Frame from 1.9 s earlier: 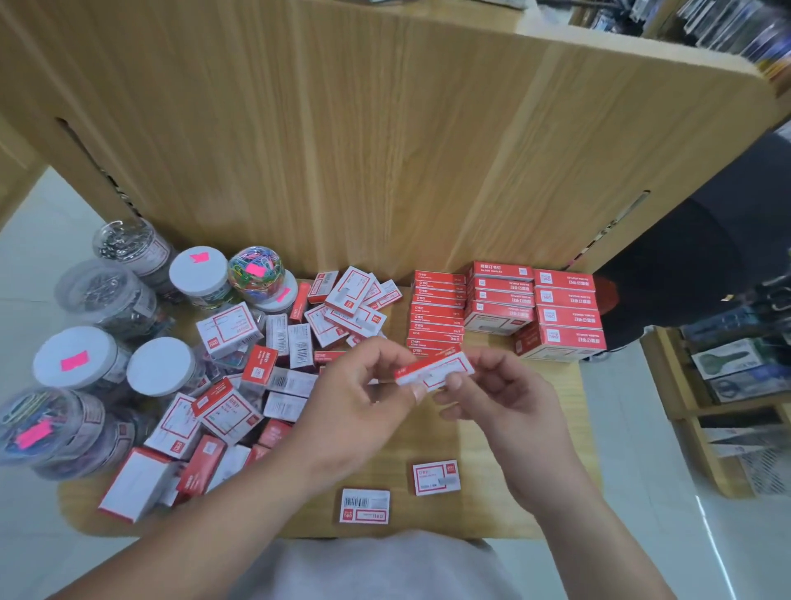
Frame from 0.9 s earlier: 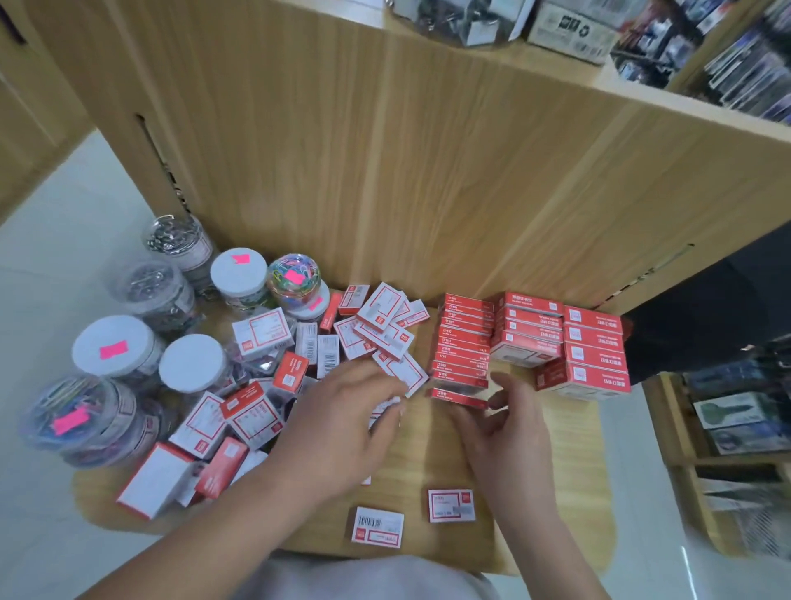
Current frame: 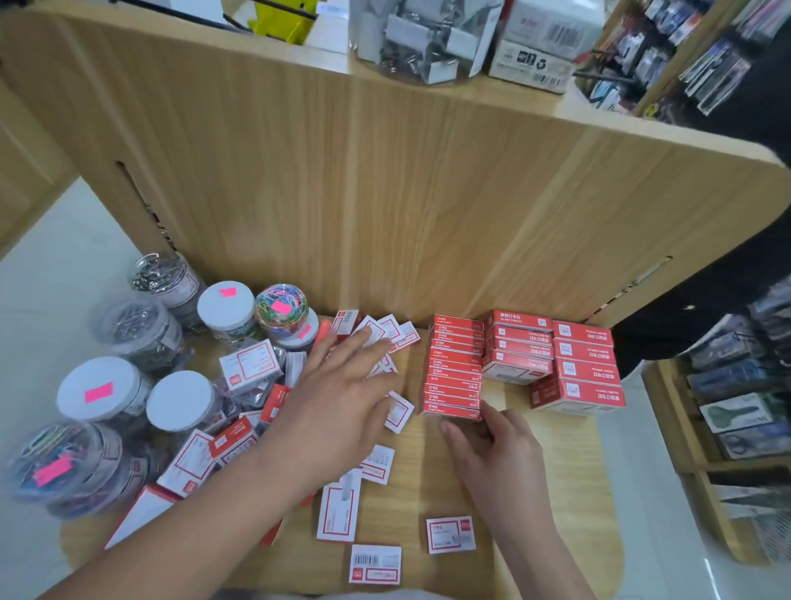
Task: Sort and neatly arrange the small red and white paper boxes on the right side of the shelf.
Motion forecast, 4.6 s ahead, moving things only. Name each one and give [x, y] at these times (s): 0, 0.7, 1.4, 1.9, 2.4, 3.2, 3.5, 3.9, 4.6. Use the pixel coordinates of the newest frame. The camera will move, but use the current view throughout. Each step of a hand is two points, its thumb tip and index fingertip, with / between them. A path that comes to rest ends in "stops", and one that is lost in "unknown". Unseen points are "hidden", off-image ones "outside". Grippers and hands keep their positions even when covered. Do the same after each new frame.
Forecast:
flat red and white staple box: [368, 332] [409, 373] [440, 417] [444, 435] [442, 466] [457, 429] [453, 419] [450, 420] hidden
left hand: [383, 402]/[389, 385] [400, 395]/[400, 365] [409, 420]/[427, 394] [404, 440]/[419, 426] [434, 464]/[455, 423] [397, 471]/[405, 457] [388, 470]/[396, 449] [358, 517]/[360, 498] [279, 433]/[285, 410]
right hand: [445, 427]/[456, 408] [443, 414]/[445, 368] [457, 415]/[460, 381] [461, 439]/[458, 422] [447, 461]/[449, 423] [473, 450]/[479, 442] [462, 437]/[478, 451] [460, 433]/[476, 451] [351, 369]/[377, 361]

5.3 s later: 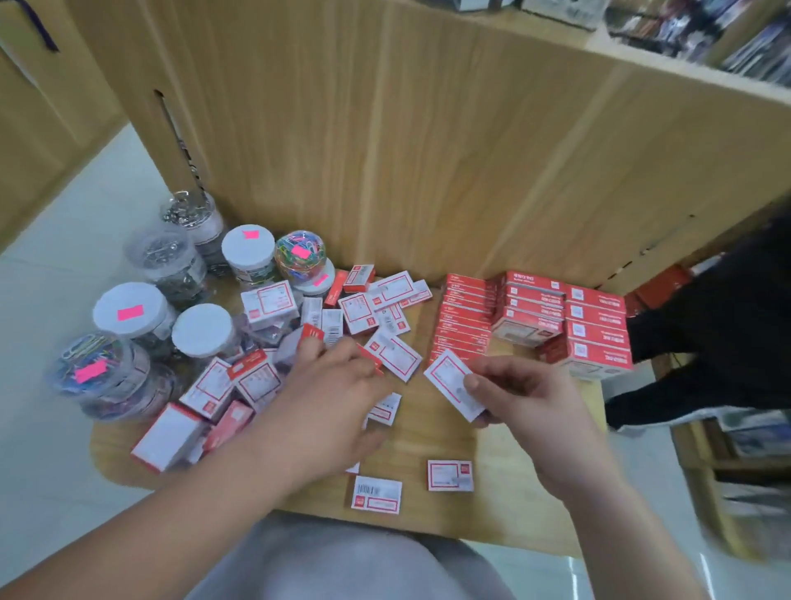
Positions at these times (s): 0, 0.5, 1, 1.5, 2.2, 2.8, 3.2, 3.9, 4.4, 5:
flat red and white staple box: [382, 406] [394, 403] [417, 387] [422, 392] [460, 400] [455, 400] [454, 404] [454, 395] stops
small red and white box: [450, 475] [450, 475] [450, 475] [450, 475] [450, 475] [450, 475] [450, 475] [450, 475] [450, 478] [374, 388]
left hand: [383, 441]/[375, 404] [388, 431]/[396, 399] [394, 418]/[409, 378] [394, 411]/[416, 376] [439, 408]/[459, 379] [437, 399]/[424, 387] [410, 414]/[413, 400] [392, 487]/[382, 473] [449, 490]/[443, 461] [368, 414]/[357, 386]
right hand: [470, 381]/[463, 374] [474, 401]/[463, 387] [465, 398]/[479, 389] [469, 398]/[477, 396] [485, 409]/[488, 392] [472, 416]/[483, 401] [465, 418]/[471, 424] [453, 405]/[472, 425] [483, 449]/[482, 442] [436, 379]/[433, 381]

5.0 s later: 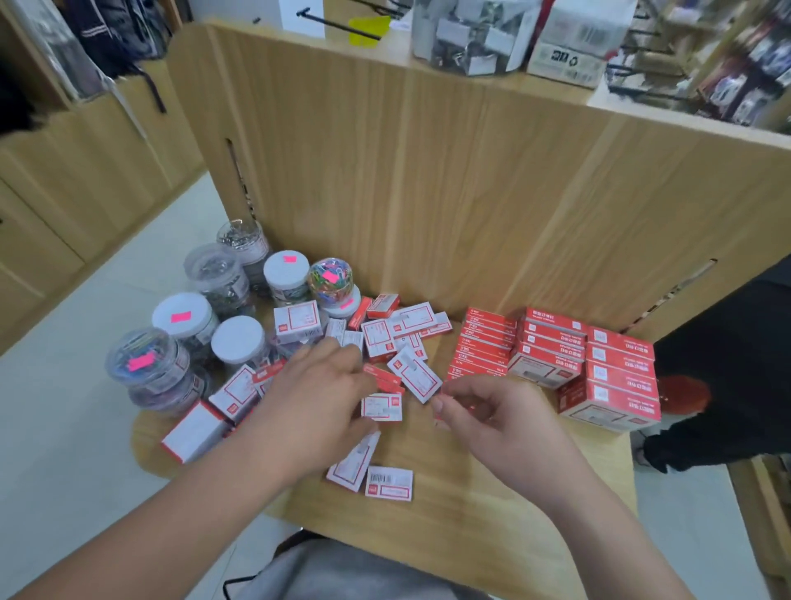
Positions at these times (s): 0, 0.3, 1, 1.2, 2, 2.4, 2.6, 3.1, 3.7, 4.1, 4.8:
small red and white box: [382, 407] [362, 354] stops
flat red and white staple box: [410, 319] [410, 319] [432, 308] [434, 335] [467, 402] [462, 436] [462, 429] [460, 440] stops
small red and white box: [438, 324] [438, 324] [438, 324] [438, 324] [438, 324] [438, 324] [438, 324] [438, 324] [438, 324] [434, 325] [450, 313]
left hand: [372, 430]/[366, 403] [367, 371]/[355, 344] [434, 301]/[436, 301] [430, 320]/[448, 314] [426, 401]/[430, 381] [448, 456]/[429, 460] [450, 450]/[438, 461] [426, 439]/[431, 424] [438, 421]/[427, 417] [423, 328]/[416, 321] [426, 313]/[442, 309]
right hand: [438, 399]/[436, 403] [438, 350]/[438, 360] [467, 330]/[477, 303] [452, 327]/[449, 309] [488, 412]/[492, 387] [491, 436]/[496, 415] [466, 461]/[468, 440] [468, 460]/[480, 447] [476, 462]/[481, 460] [471, 363]/[470, 366] [462, 323]/[463, 299]

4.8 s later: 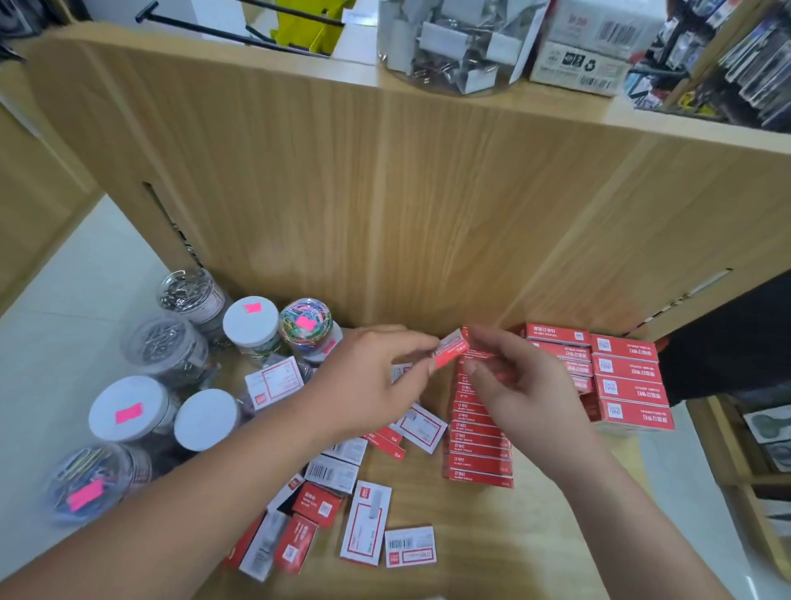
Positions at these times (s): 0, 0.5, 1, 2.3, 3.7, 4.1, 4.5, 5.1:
small red and white box: [450, 348] [447, 369] [456, 371] hidden [435, 352] stops
flat red and white staple box: [419, 427] [419, 427] [419, 427] [419, 370] [484, 492] stops
left hand: [427, 359]/[443, 349] [422, 367]/[431, 332] [419, 402]/[418, 380] [386, 377]/[405, 369] [463, 491]/[442, 479] [426, 552]/[421, 548] [296, 576]/[290, 550] [258, 535]/[252, 497]
right hand: [468, 364]/[465, 335] [457, 354]/[451, 346] [467, 368]/[465, 370] [469, 348]/[460, 380] [504, 506]/[511, 529] [507, 540]/[503, 542] [336, 529]/[339, 502] [312, 452]/[316, 434]

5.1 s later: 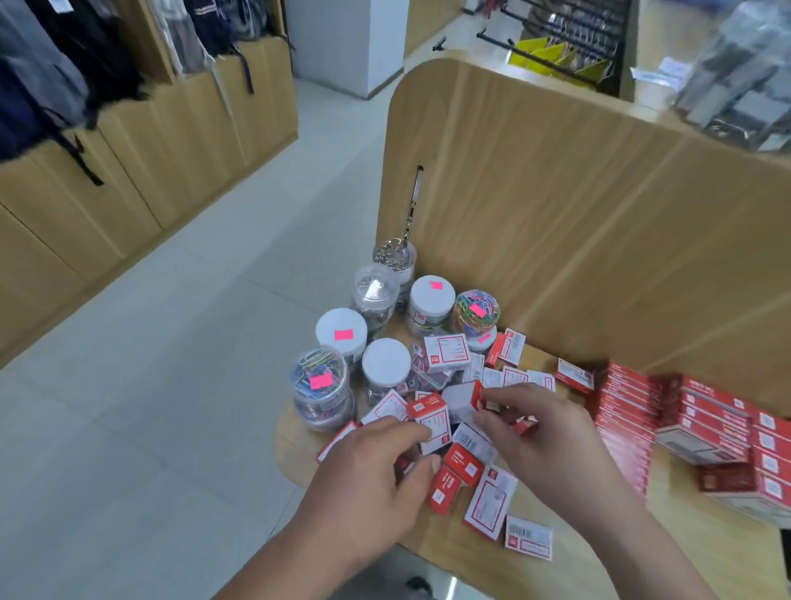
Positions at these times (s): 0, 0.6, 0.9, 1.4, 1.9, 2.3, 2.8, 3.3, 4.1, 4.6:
small red and white box: [575, 375] [575, 375] [575, 375] [575, 375] [575, 375] [575, 375] [575, 375] [575, 375] [575, 378] [592, 374]
flat red and white staple box: [540, 382] [542, 394] [541, 393] [594, 408] [584, 455] [584, 504] [611, 527] stops
left hand: [439, 460]/[435, 430] [496, 388]/[478, 386] [506, 381]/[496, 377] [582, 394]/[578, 377] [553, 451]/[566, 424] [559, 500]/[593, 484] [562, 502]/[570, 490] [594, 507]/[575, 506] [571, 377]/[571, 372] [590, 369]/[581, 373]
right hand: [479, 415]/[481, 402] [543, 413]/[538, 367] [536, 415]/[537, 369] [593, 415]/[606, 391] [630, 474]/[618, 439] [606, 519]/[619, 486] [624, 549]/[651, 546] [617, 539]/[622, 518] [658, 438]/[654, 442] [630, 406]/[634, 374]

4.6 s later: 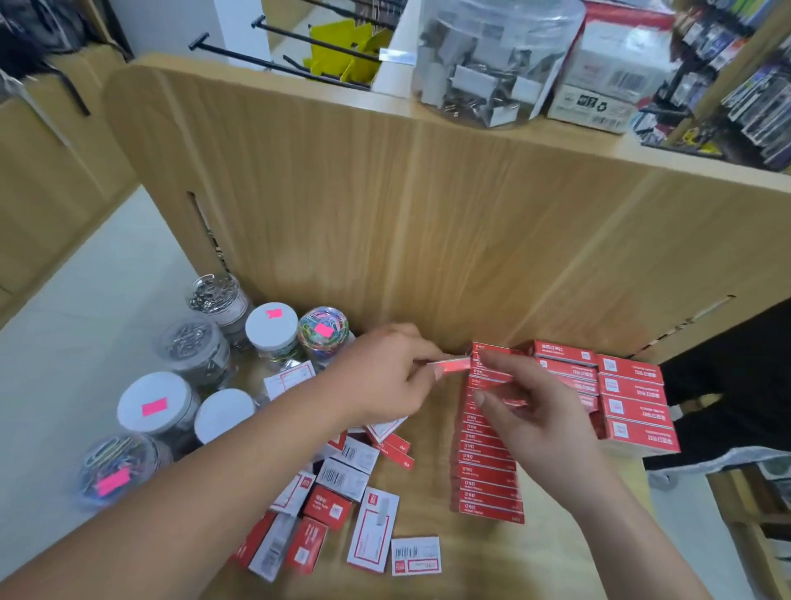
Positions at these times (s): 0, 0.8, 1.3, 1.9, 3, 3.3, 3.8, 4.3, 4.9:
small red and white box: [451, 365] [462, 469] [477, 479] [451, 487] [429, 391] [448, 361] [455, 347] stops
small red and white box with barcode: [417, 555] [417, 555] [418, 530] [398, 510] [427, 399] [444, 368] [451, 357] stops
flat red and white staple box: [373, 529] [373, 529] [373, 529] [373, 529] [373, 529] [373, 529] [373, 529] [376, 528] [433, 539]
left hand: [439, 366]/[439, 367] [411, 559]/[397, 530] [405, 531]/[406, 531] [392, 516]/[386, 465] [411, 404]/[433, 383] [438, 361]/[443, 344] [439, 357]/[437, 349] [342, 493]/[349, 487] [406, 595]/[408, 567]
right hand: [478, 395]/[476, 362] [473, 483]/[485, 468] [497, 496]/[502, 472] [476, 496]/[466, 468] [480, 414]/[473, 386] [511, 386]/[504, 382] [503, 395]/[497, 395] [378, 520]/[375, 482] [443, 565]/[454, 556]

